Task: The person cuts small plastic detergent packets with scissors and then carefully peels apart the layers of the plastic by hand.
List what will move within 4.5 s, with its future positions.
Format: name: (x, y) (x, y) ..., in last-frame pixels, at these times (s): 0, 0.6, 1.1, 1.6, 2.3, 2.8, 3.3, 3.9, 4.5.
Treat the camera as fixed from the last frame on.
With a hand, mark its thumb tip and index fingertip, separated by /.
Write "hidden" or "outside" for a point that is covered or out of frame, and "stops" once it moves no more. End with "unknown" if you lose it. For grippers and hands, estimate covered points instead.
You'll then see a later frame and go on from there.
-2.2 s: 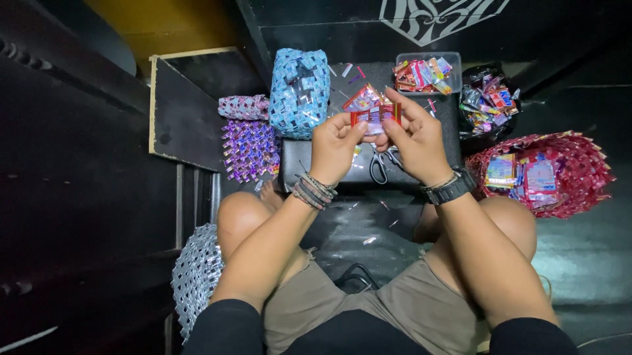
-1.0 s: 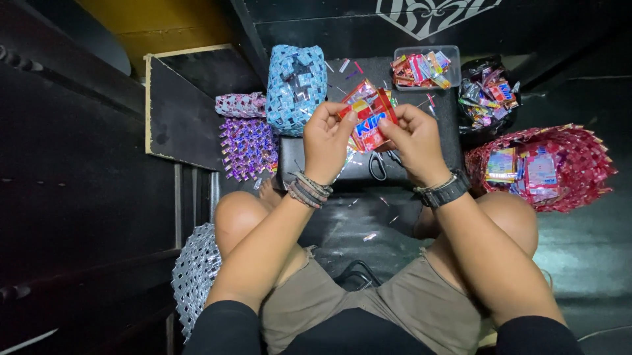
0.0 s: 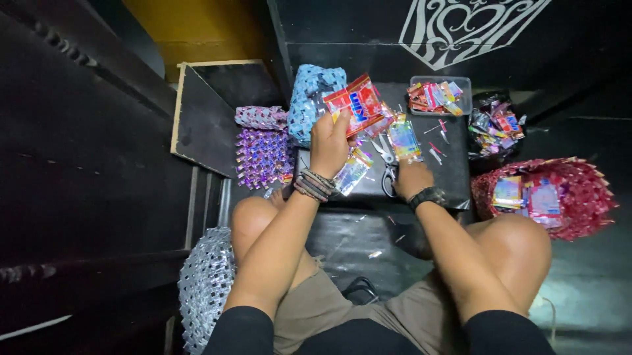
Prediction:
red detergent packet: (354, 106) (365, 101) (341, 93) (354, 105) (378, 118) (379, 115) (379, 114) (382, 115) (386, 119)
black-handled scissors: (388, 163) (391, 163) (412, 167) (404, 167) (408, 164) (411, 165) stops
left hand: (345, 112)/(352, 128) (350, 109)/(352, 132) (336, 100)/(346, 123) (348, 112)/(358, 137) (368, 125)/(373, 154) (369, 123)/(376, 149) (370, 124)/(376, 150) (373, 125)/(379, 153) (375, 129)/(377, 159)
right hand: (396, 181)/(405, 169) (389, 176)/(403, 163) (411, 184)/(411, 155) (398, 193)/(401, 165) (401, 187)/(402, 161) (406, 186)/(403, 161) stops

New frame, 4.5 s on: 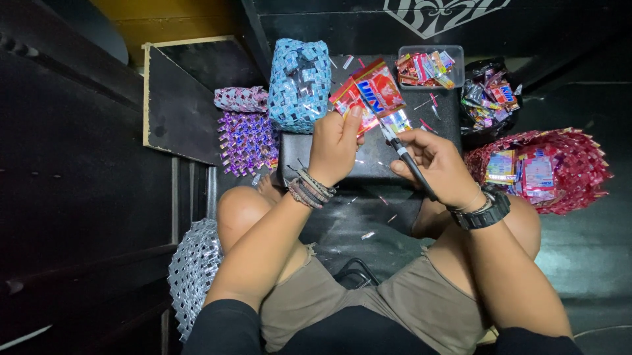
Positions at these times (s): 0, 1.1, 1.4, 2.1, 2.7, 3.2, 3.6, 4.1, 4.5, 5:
red detergent packet: (367, 95) (370, 107) (374, 107) (348, 93) (328, 94) (344, 97) (368, 107) (372, 114) (390, 107) (366, 107)
black-handled scissors: (398, 146) (392, 148) (388, 145) (383, 142) (378, 152) (385, 159) stops
left hand: (356, 106)/(360, 139) (354, 99)/(361, 110) (361, 97)/(365, 108) (352, 88)/(353, 95) (329, 100)/(327, 100) (350, 98)/(343, 105) (375, 114)/(366, 116) (381, 117)/(374, 120) (380, 121)/(380, 116) (362, 101)/(376, 106)
right hand: (394, 166)/(393, 140) (390, 169)/(389, 145) (391, 160)/(390, 140) (375, 134)/(381, 128) (377, 163)/(391, 138) (376, 129)/(383, 123) (384, 113)/(383, 104) (382, 121)/(380, 115) (394, 121)/(395, 122) (371, 138)/(369, 134)

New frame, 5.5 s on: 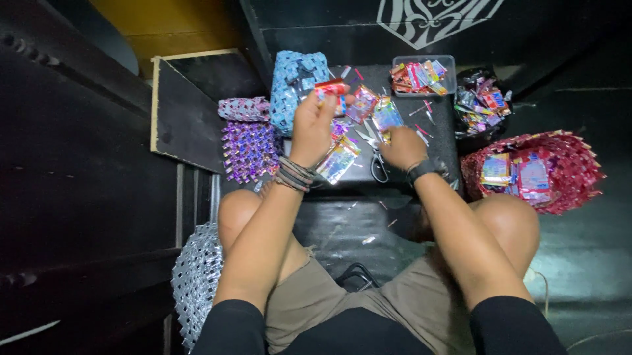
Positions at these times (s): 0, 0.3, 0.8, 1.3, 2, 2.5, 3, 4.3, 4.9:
red detergent packet: (332, 95) (333, 98) (340, 101) (350, 109) (361, 124) stops
black-handled scissors: (376, 153) (373, 148) (371, 144) (406, 126) (411, 123) (409, 124) (409, 127) (408, 133) (406, 136)
left hand: (331, 96)/(344, 89) (334, 103)/(346, 94) (342, 108)/(351, 107) (349, 120)/(360, 115) (358, 132)/(364, 145) stops
right hand: (381, 142)/(385, 136) (383, 164)/(393, 149) (385, 158)/(391, 138) (417, 159)/(409, 130) (413, 166)/(405, 133) (413, 167)/(405, 133) (413, 165)/(402, 135) (414, 167)/(402, 137) (414, 165)/(404, 142)

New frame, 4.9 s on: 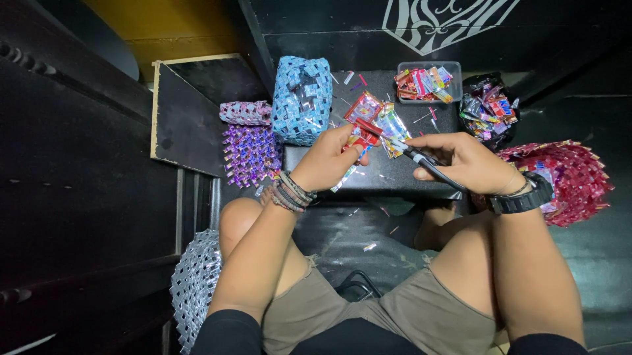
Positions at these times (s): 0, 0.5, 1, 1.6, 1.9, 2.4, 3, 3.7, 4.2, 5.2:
red detergent packet: (365, 136) (371, 141) (364, 141) (344, 115) (337, 110) (339, 110) (368, 123) (381, 150) (375, 110) (339, 113)
black-handled scissors: (409, 152) (407, 153) (420, 150) (386, 148) (383, 153) (381, 156) (389, 172) stops
left hand: (357, 148)/(365, 160) (363, 155)/(366, 159) (360, 148)/(367, 158) (349, 127)/(355, 114) (348, 126)/(352, 107) (345, 128)/(351, 97) (339, 132)/(377, 105) (367, 134)/(369, 95) (367, 133)/(363, 132) (341, 120)/(354, 123)
right hand: (417, 177)/(407, 152) (419, 180)/(404, 151) (414, 170)/(406, 143) (396, 162)/(405, 144) (392, 171)/(399, 150) (385, 170)/(394, 151) (370, 141)/(368, 129) (394, 142)/(387, 155) (404, 122)/(402, 118) (377, 138)/(365, 134)

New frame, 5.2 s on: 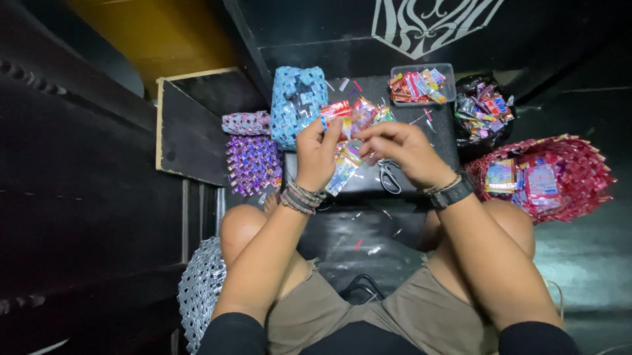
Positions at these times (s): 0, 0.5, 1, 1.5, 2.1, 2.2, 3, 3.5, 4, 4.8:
red detergent packet: (336, 116) (322, 109) (323, 111) (339, 120) (359, 140) (359, 139) (359, 140) (360, 140) stops
black-handled scissors: (387, 173) (377, 157) (376, 156) (398, 120) (406, 151) (405, 150) (406, 152) stops
left hand: (338, 123)/(350, 126) (327, 114)/(338, 116) (329, 117)/(336, 123) (343, 127)/(350, 127) (359, 150)/(368, 143) (358, 150)/(367, 144) (358, 151)/(368, 143) (358, 152)/(369, 143) (359, 150)/(364, 152) (361, 155)/(367, 156)
right hand: (372, 140)/(361, 136) (382, 177)/(388, 158) (384, 175)/(389, 157) (407, 148)/(403, 113) (424, 184)/(403, 146) (426, 184)/(403, 146) (427, 187)/(404, 148) (428, 184)/(406, 151) (426, 180)/(406, 152) (423, 182)/(403, 153)

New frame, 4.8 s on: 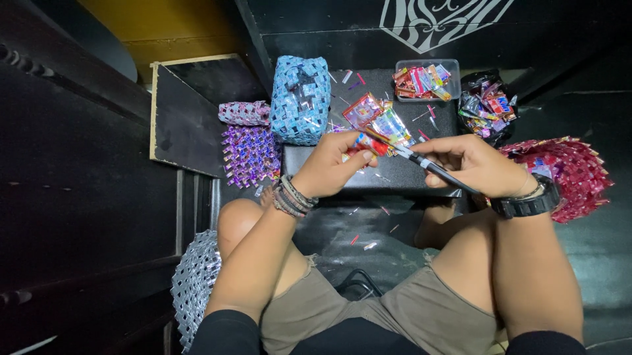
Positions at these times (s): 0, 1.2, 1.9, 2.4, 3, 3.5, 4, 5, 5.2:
red detergent packet: (370, 143) (346, 123) (343, 110) (370, 125) (370, 132) (364, 147) (366, 137) stops
black-handled scissors: (415, 158) (385, 152) (381, 155) (388, 177) stops
left hand: (367, 156)/(373, 157) (353, 137)/(354, 119) (363, 138)/(354, 107) (383, 170)/(378, 121) (395, 180)/(384, 131) (371, 145)/(366, 121) (353, 138)/(358, 129) (353, 129)/(356, 120) (355, 129)/(361, 124)
right hand: (429, 184)/(409, 154) (392, 174)/(397, 148) (383, 158)/(386, 141) (385, 134)/(386, 119) (374, 146)/(373, 146) (374, 156)/(377, 160) (361, 159)/(378, 132) (374, 137)/(371, 133) (374, 141)/(369, 138)

